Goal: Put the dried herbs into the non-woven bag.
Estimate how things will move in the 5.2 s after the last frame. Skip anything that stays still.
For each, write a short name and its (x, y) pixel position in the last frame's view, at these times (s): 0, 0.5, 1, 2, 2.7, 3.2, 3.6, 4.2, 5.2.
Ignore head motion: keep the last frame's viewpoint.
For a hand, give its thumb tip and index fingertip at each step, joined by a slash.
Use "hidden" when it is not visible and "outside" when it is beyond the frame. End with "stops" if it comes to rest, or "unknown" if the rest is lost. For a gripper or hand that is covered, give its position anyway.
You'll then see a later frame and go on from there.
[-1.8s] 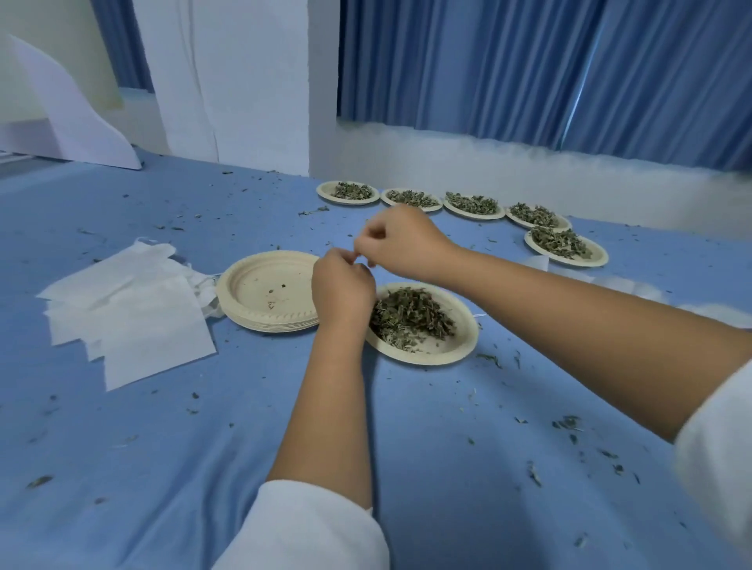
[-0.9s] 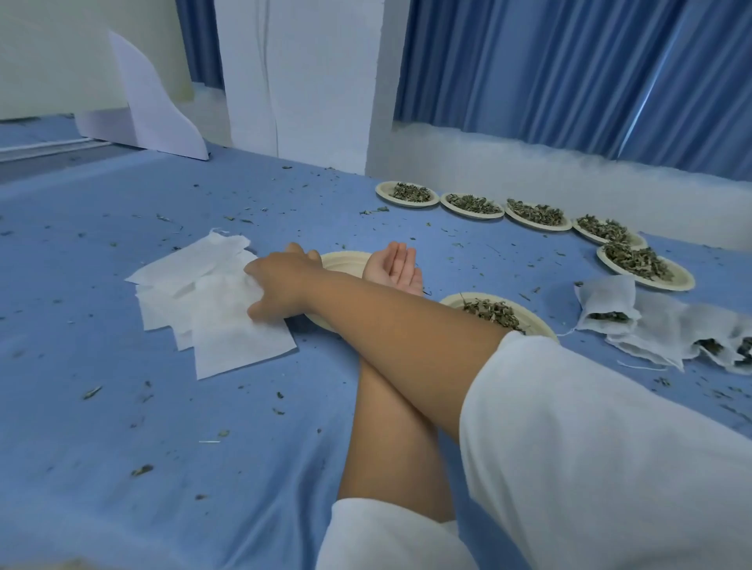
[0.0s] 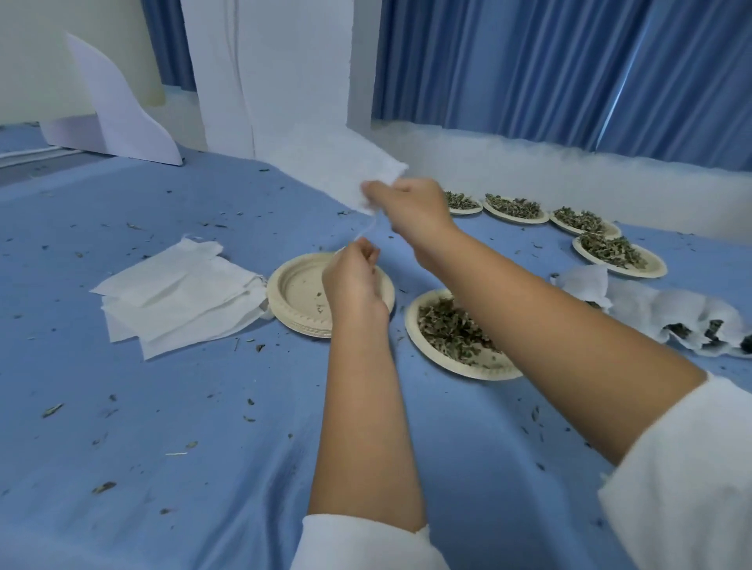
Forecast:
white non-woven drawstring bag: (335, 166) (444, 237) (472, 258) (455, 260) (459, 265) (461, 250) (467, 260) (471, 287) (485, 283)
clump of dried herbs: hidden hidden hidden hidden (469, 314) (474, 311) (486, 288) (483, 283) (476, 312)
left hand: (366, 252)/(376, 244) (405, 238)/(417, 262) (431, 244)/(429, 267) (428, 248)/(428, 246) (433, 251)/(435, 252) (439, 253)/(442, 260) (446, 259)/(449, 264) (460, 261)/(454, 266) (471, 283)/(472, 284)
right hand: (363, 187)/(395, 206) (452, 247)/(451, 264) (478, 264)/(464, 267) (468, 274)/(460, 267) (457, 321)/(457, 300) (470, 317)/(469, 306) (485, 287)/(497, 274) (480, 284)/(494, 272) (477, 298)/(466, 298)

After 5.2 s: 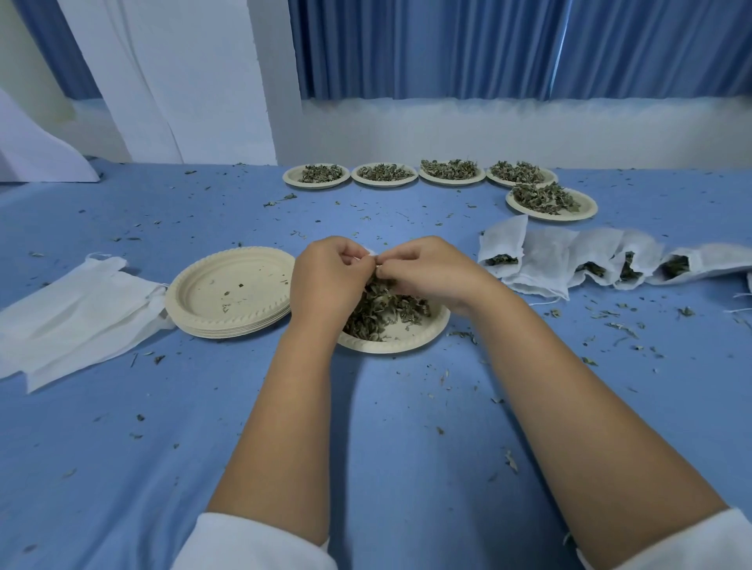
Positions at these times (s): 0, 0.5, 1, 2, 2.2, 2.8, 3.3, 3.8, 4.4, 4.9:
white non-woven drawstring bag: (371, 255) (360, 271) (353, 273) (368, 283) (368, 283) (357, 257) (357, 268) (353, 265) (373, 264) (366, 259)
clump of dried herbs: (378, 286) (377, 270) (367, 276) (384, 290) (384, 288) (366, 262) (364, 261) (359, 259) (375, 260) (365, 260)
left hand: (370, 256)/(371, 257) (365, 244)/(371, 251) (357, 243)/(364, 250) (379, 250)/(387, 254) (377, 249)/(383, 254) (347, 235)/(349, 242) (356, 235)/(361, 246) (349, 234)/(358, 240) (368, 235)/(375, 245) (349, 234)/(356, 241)
right hand: (377, 271)/(367, 272) (374, 264)/(384, 259) (365, 259)/(362, 261) (367, 263)/(367, 268) (369, 256)/(376, 263) (377, 268)/(378, 249) (369, 269)/(373, 260) (362, 256)/(357, 253) (368, 257)/(368, 261) (373, 262)/(370, 261)

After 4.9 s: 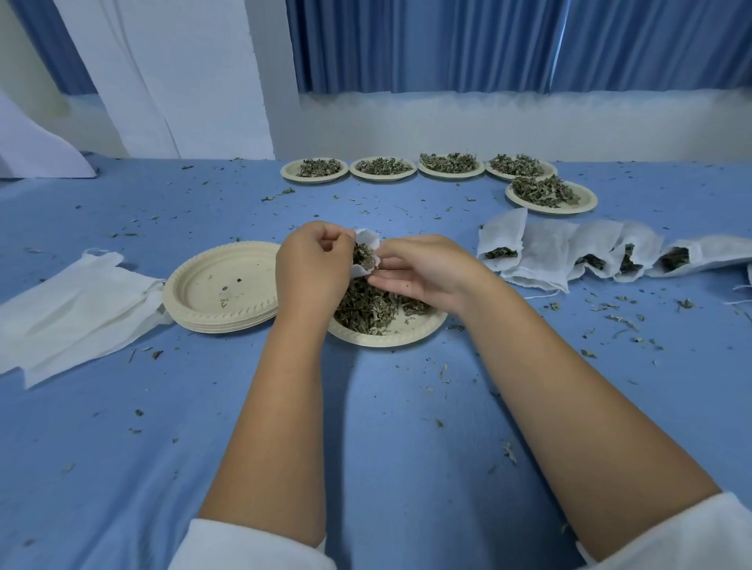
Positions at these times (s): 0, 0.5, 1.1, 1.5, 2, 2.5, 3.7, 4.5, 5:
white non-woven drawstring bag: (364, 253) (371, 257) (361, 261) (342, 249) (341, 248) (351, 255) (358, 262) (359, 257) (378, 264)
clump of dried herbs: hidden hidden hidden (374, 292) (379, 292) (377, 248) (364, 256) (363, 248) (379, 251)
left hand: (348, 227)/(354, 234) (360, 232)/(365, 241) (351, 234)/(360, 243) (320, 226)/(327, 233) (318, 227)/(327, 232) (334, 228)/(340, 237) (351, 230)/(360, 238) (347, 225)/(358, 231) (370, 233)/(377, 240)
right hand: (372, 256)/(368, 254) (370, 253)/(376, 256) (370, 256)/(369, 248) (362, 317)/(351, 280) (372, 295)/(361, 284) (378, 255)/(379, 243) (370, 255)/(367, 245) (367, 260)/(367, 251) (374, 265)/(379, 256)

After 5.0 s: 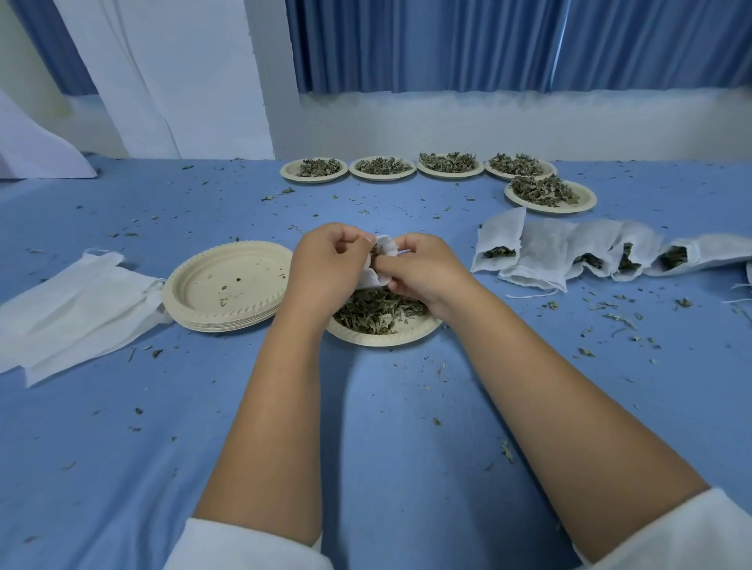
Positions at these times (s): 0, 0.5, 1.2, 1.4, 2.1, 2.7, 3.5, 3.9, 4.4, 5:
white non-woven drawstring bag: (376, 263) (358, 258) (344, 250) (344, 249) (334, 243) (363, 261) (364, 266) (369, 264) (366, 264) (362, 254)
clump of dried herbs: (377, 250) (355, 249) (341, 240) (341, 240) (329, 232) hidden hidden hidden hidden hidden
clump of dried herbs: hidden hidden (379, 304) (381, 300) (384, 255) (369, 230) (366, 251) (367, 253) (368, 254) (360, 248)
left hand: (368, 233)/(375, 240) (332, 225)/(341, 230) (312, 219)/(320, 221) (312, 218)/(320, 222) (298, 213)/(304, 218) (338, 232)/(350, 239) (347, 231)/(358, 245) (360, 232)/(368, 238) (351, 230)/(364, 236) (339, 223)/(351, 229)
right hand: (372, 265)/(378, 255) (377, 241)/(371, 254) (357, 325)/(360, 292) (365, 315)/(358, 298) (373, 261)/(374, 244) (365, 236)/(363, 218) (368, 243)/(366, 270) (374, 253)/(365, 265) (372, 254)/(375, 244) (374, 269)/(376, 261)

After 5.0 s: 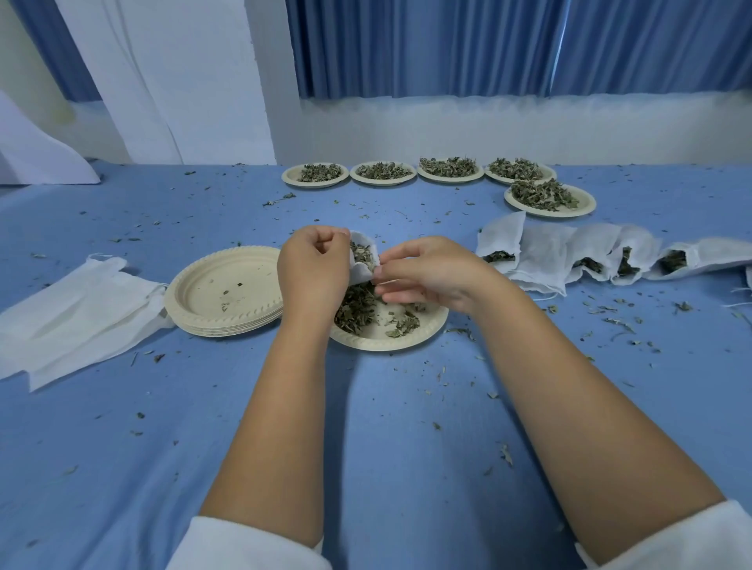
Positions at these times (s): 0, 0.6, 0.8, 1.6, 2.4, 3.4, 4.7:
white non-woven drawstring bag: (362, 259) (387, 272) (386, 270) (367, 257) (354, 253) (354, 252) (369, 273)
clump of dried herbs: (356, 308) (356, 308) (356, 308) (356, 308) (363, 306) (403, 254) (383, 264)
left hand: (339, 229)/(351, 234) (385, 243)/(394, 250) (376, 236)/(383, 244) (344, 223)/(356, 228) (328, 224)/(338, 232) (322, 221)/(330, 226) (366, 237)/(372, 246)
right hand: (374, 273)/(376, 266) (370, 272)/(372, 270) (374, 270)/(379, 272) (373, 236)/(361, 257) (356, 320)/(349, 301) (387, 238)/(388, 230) (381, 266)/(372, 251)

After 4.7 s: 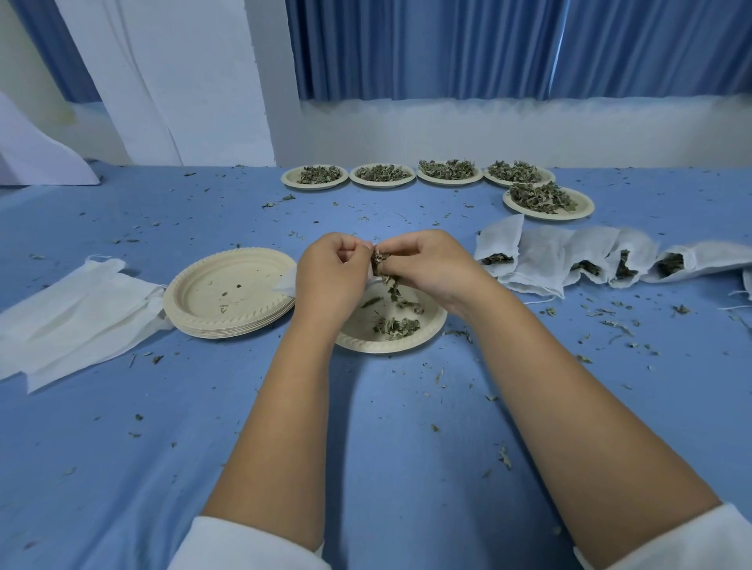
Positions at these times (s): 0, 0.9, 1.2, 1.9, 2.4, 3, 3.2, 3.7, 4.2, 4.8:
white non-woven drawstring bag: (368, 275) (369, 276) (368, 265) (371, 272) (357, 273) (372, 259) (382, 262) (363, 256) stops
clump of dried herbs: (382, 267) (380, 269) (379, 270) (376, 269) (373, 260) (368, 249) (365, 249) (358, 249) stops
left hand: (365, 239)/(371, 249) (362, 240)/(370, 246) (351, 235)/(360, 243) (359, 237)/(365, 246) (368, 242)/(376, 248) (353, 233)/(368, 247) (374, 234)/(381, 246) (330, 228)/(340, 232) stops
right hand: (380, 268)/(371, 253) (369, 268)/(368, 261) (381, 238)/(379, 254) (384, 264)/(381, 259) (369, 264)/(371, 263) (360, 259)/(357, 256) (364, 265)/(367, 260) (389, 253)/(367, 260) (398, 292)/(364, 298) (397, 295)/(353, 320)

